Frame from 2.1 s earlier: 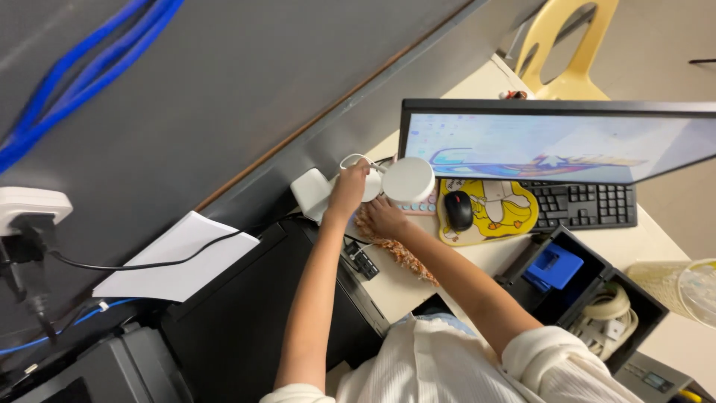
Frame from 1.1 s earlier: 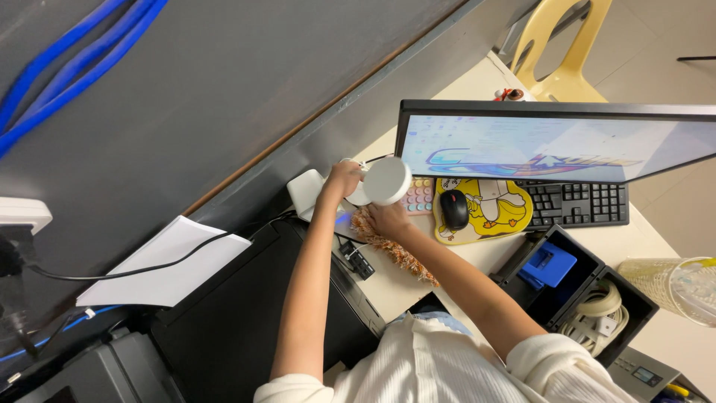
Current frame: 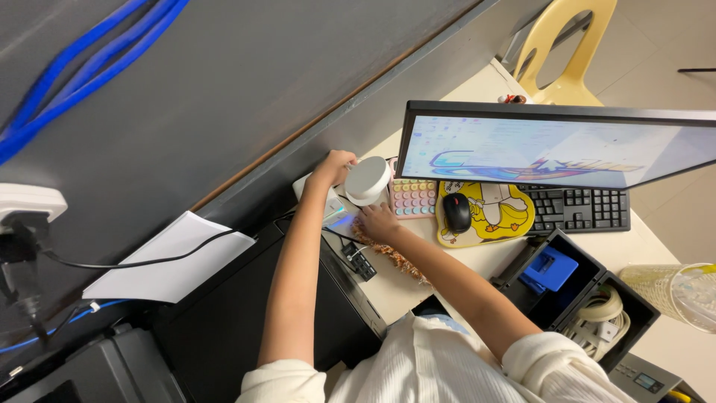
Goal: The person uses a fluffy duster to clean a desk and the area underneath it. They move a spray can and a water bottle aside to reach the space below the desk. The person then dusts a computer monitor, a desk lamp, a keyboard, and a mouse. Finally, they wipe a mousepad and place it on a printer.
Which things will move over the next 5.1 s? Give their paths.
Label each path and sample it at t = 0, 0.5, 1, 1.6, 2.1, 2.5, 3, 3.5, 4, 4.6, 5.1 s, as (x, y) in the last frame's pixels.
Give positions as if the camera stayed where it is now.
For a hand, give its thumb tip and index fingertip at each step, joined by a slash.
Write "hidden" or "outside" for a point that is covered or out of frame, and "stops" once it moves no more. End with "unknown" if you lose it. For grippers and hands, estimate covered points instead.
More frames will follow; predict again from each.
fluffy orange duster: (395, 255) (410, 253) (429, 260) (471, 265) (472, 285) (539, 280) (561, 319) (575, 307) (575, 290) (547, 303) (535, 303)
pink calculator: (412, 195) (412, 195) (412, 195) (418, 198) (447, 276) (528, 322) (657, 388) outside outside (674, 370) (642, 346)
left hand: (356, 170)/(356, 164) (344, 180)/(338, 169) (395, 205)/(393, 203) (398, 191)/(397, 192) (399, 252)/(401, 251) (454, 272)/(460, 263) (545, 302)/(550, 293) (587, 318)/(583, 303) (587, 312)/(581, 300) (547, 306)/(552, 290) (538, 311)/(536, 287)
right hand: (364, 228)/(363, 216) (424, 256)/(424, 232) (449, 288)/(459, 282) (507, 330)/(511, 318) (524, 357)/(528, 329) (585, 385)/(591, 361) outside/(634, 399) outside/(639, 391) (625, 399)/(629, 374) outside/(617, 383) outside/(610, 387)

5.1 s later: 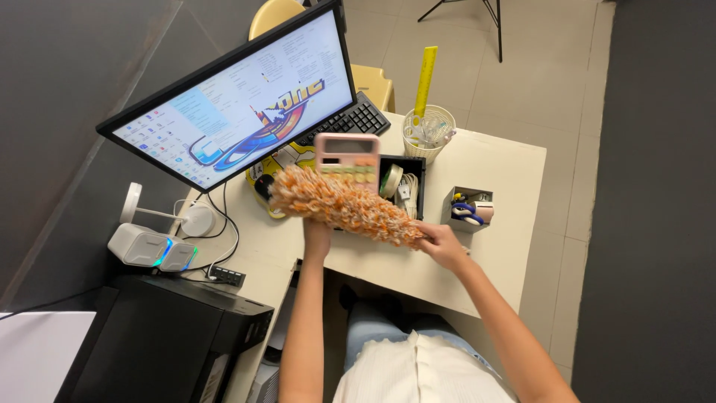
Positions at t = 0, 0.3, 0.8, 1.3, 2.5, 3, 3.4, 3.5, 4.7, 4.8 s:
fluffy orange duster: (351, 209) (410, 185) (352, 181) (359, 169) (378, 197) (342, 223) (283, 269) (272, 258) (310, 235) (310, 235)
pink calculator: (347, 174) (317, 172) (354, 157) (340, 179) (300, 196) (232, 235) (177, 264) (160, 279) (315, 339) (319, 347)
left hand: (329, 209)/(322, 195) (303, 201)/(308, 191) (339, 195)/(340, 190) (354, 198)/(354, 192) (300, 229)/(294, 221) (251, 266)/(239, 260) (186, 299)/(189, 284) (179, 307)/(180, 294) (309, 369)/(312, 355) (315, 374)/(319, 362)
right hand: (420, 240)/(408, 223) (450, 244)/(446, 225) (404, 239)/(400, 219) (405, 229)/(402, 207) (409, 248)/(406, 227) (376, 268)/(369, 254) (326, 285)/(314, 276) (310, 287)/(305, 286) (325, 313)/(325, 320) (334, 328)/(331, 328)

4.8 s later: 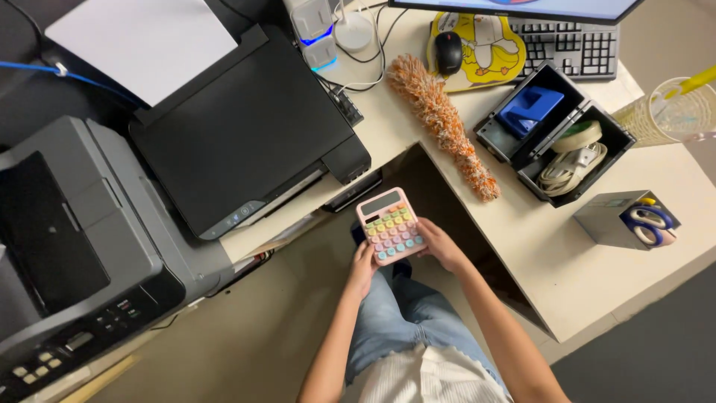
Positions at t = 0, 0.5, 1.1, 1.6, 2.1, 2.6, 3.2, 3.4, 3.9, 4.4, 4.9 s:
fluffy orange duster: (443, 124) (443, 124) (443, 124) (443, 124) (437, 130) (424, 118) (464, 104) (479, 115) (468, 116) (437, 97) (466, 96)
pink calculator: (390, 226) (359, 211) hidden hidden hidden hidden hidden hidden hidden hidden hidden
black computer mouse: (447, 53) (447, 53) (447, 53) (447, 53) (447, 53) (447, 53) (447, 53) (443, 54) (423, 59) (419, 62) (414, 66)
left hand: (371, 244)/(377, 237) (345, 223)/(351, 223) (332, 204)/(327, 201) (332, 211)/(321, 207) (383, 206)/(386, 198) (403, 163)/(408, 157) (425, 77)/(413, 70) (456, 62)/(421, 45) (437, 66)/(418, 48) (428, 67)/(436, 69) (430, 68)/(420, 32)
right hand: (420, 221)/(411, 219) (381, 214)/(374, 210) (354, 190)/(351, 193) (351, 198)/(348, 194) (451, 183)/(456, 162) (446, 157)/(455, 154) (469, 151)/(475, 146) (476, 154)/(482, 151) (474, 156)/(479, 154) (468, 148)/(475, 140) (466, 143)/(473, 137)

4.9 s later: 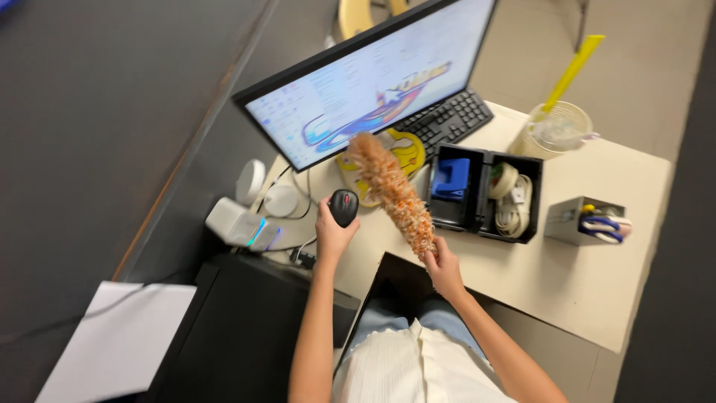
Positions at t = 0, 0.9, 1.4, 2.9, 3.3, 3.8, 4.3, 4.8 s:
fluffy orange duster: (399, 199) (314, 240) (401, 224) (662, 236) outside outside (669, 335) (530, 248)
black computer mouse: (343, 207) (253, 306) (262, 310) stops
yellow banana mousepad: (386, 160) (386, 160) (386, 160) outside outside outside outside outside
left hand: (358, 218)/(332, 197) (269, 301)/(221, 306) (363, 202)/(356, 197) outside outside outside outside (583, 378)/(620, 376)
right hand: (425, 250)/(428, 240) (360, 264)/(357, 261) (423, 253)/(422, 252) outside outside outside outside (568, 356)/(569, 333)

